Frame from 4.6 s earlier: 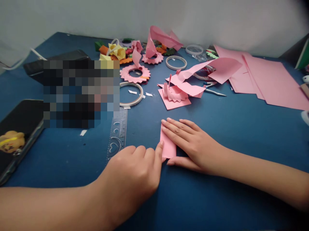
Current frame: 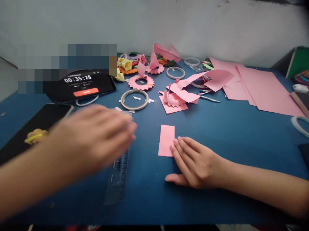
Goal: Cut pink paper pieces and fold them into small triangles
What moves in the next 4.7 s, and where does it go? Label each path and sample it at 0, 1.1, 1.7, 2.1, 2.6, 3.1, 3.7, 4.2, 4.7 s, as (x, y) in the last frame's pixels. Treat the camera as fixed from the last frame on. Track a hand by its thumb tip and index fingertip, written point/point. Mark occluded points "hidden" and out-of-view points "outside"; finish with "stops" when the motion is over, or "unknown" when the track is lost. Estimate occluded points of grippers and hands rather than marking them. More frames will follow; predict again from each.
small pink paper square: (167, 141) (167, 140) (167, 140) (167, 138) (163, 156) (170, 143) (170, 141) (168, 144) (169, 144)
large curled pink paper scrap: (203, 81) (203, 81) (203, 81) (203, 81) (203, 81) (203, 81) (203, 81) (203, 78) (217, 55)
right hand: (165, 180)/(172, 150) (171, 150)/(170, 132) (171, 155)/(168, 141) (177, 150)/(170, 144) (182, 155)/(174, 154) (185, 159)/(182, 164) (172, 154)/(177, 161) (199, 90)/(200, 93) (210, 73)/(212, 53)

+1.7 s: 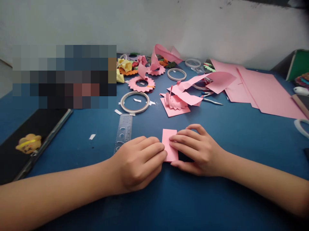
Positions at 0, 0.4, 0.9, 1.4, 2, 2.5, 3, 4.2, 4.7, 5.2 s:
small pink paper square: (170, 145) (170, 144) (167, 164) (174, 150) (174, 147) (171, 151) (172, 151) (166, 143) (173, 154) (171, 152)
large curled pink paper scrap: (204, 82) (204, 82) (204, 82) (204, 82) (204, 82) (206, 79) (221, 56) (220, 68) stops
left hand: (162, 158)/(165, 158) (159, 154)/(171, 145) (162, 150)/(168, 156) (169, 139)/(170, 144) (182, 157)/(176, 166) (172, 148)/(167, 162) (173, 148)/(167, 162) (168, 131)/(168, 142) (175, 144)/(183, 163) (175, 146)/(184, 163)
right hand: (174, 162)/(171, 146) (180, 156)/(173, 150) (188, 163)/(179, 163) (191, 168)/(187, 173) (177, 162)/(181, 169) (201, 93)/(202, 95) (213, 75)/(215, 55) (174, 150)/(176, 159) (178, 154)/(180, 164) (175, 150)/(181, 162)

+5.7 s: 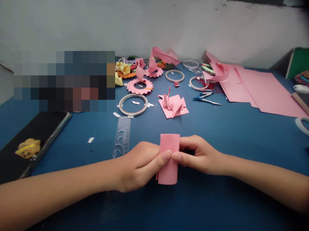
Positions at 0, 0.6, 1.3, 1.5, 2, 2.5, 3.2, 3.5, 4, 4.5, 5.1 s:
small pink paper square: (168, 159) (172, 150) (169, 147) (166, 152) (164, 150) stops
left hand: (172, 153)/(167, 176) (169, 145)/(166, 156) (166, 143)/(161, 155) (162, 147)/(154, 154) (158, 147)/(165, 140) (158, 153)/(165, 142) (157, 154)/(165, 141) (157, 155)/(165, 141) (158, 155)/(166, 142) (158, 154)/(166, 141) (153, 153)/(165, 141)
right hand: (170, 159)/(173, 163) (172, 150)/(176, 156) (178, 140)/(186, 152) (178, 146)/(178, 146) (174, 151)/(177, 149) (173, 151)/(174, 147) (174, 151)/(177, 150) (174, 152)/(178, 150) (175, 146)/(179, 148) (176, 142)/(178, 145) (175, 144)/(179, 146)

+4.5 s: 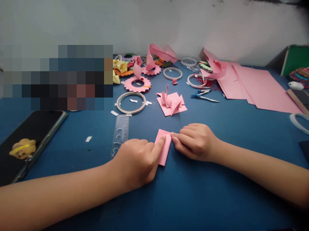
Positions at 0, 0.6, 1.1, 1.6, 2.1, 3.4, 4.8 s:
small pink paper square: (163, 147) (163, 147) (163, 148) (163, 147) (164, 148) (162, 149) (172, 146)
left hand: (157, 152)/(165, 139) (152, 151)/(164, 138) (156, 151)/(165, 139) (154, 153)/(164, 139) (154, 153)/(164, 140) (170, 155)/(158, 129) (167, 164)/(171, 160)
right hand: (174, 139)/(177, 142) (174, 141)/(177, 143) (174, 141)/(177, 143) (171, 184)/(170, 171) (169, 170)/(176, 165) (172, 140)/(167, 134) (175, 141)/(180, 147)

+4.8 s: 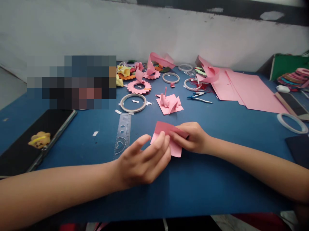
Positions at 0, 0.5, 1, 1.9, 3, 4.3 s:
small pink paper square: (169, 139) (170, 145) stops
left hand: (164, 153)/(168, 150) (166, 155)/(168, 152) (170, 160)/(168, 149) (168, 155)/(166, 142) stops
right hand: (172, 135)/(176, 141) (169, 133)/(177, 138) (178, 132)/(183, 140) (176, 147)/(171, 143) (179, 145)/(171, 147) (173, 140)/(169, 137)

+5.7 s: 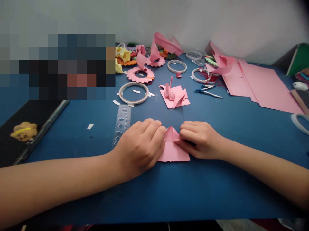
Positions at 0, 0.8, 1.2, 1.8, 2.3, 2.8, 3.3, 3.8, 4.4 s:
small pink paper square: (172, 146) (173, 146) (173, 146) (173, 146) (171, 146) (173, 147) (172, 146) (172, 146) (173, 138)
left hand: (164, 138)/(163, 132) (164, 144)/(171, 138) (167, 145)/(170, 139) (167, 146)/(171, 139) (162, 145)/(174, 133) (164, 147)/(171, 139) (167, 158)/(164, 155) (170, 159)/(162, 155) (153, 143)/(162, 139)
right hand: (179, 140)/(187, 146) (177, 141)/(183, 142) (176, 143)/(177, 135) (177, 145)/(175, 141) (175, 158)/(174, 141) (177, 169)/(175, 142) (177, 171)/(174, 143) (178, 169)/(182, 152) (182, 145)/(189, 149)

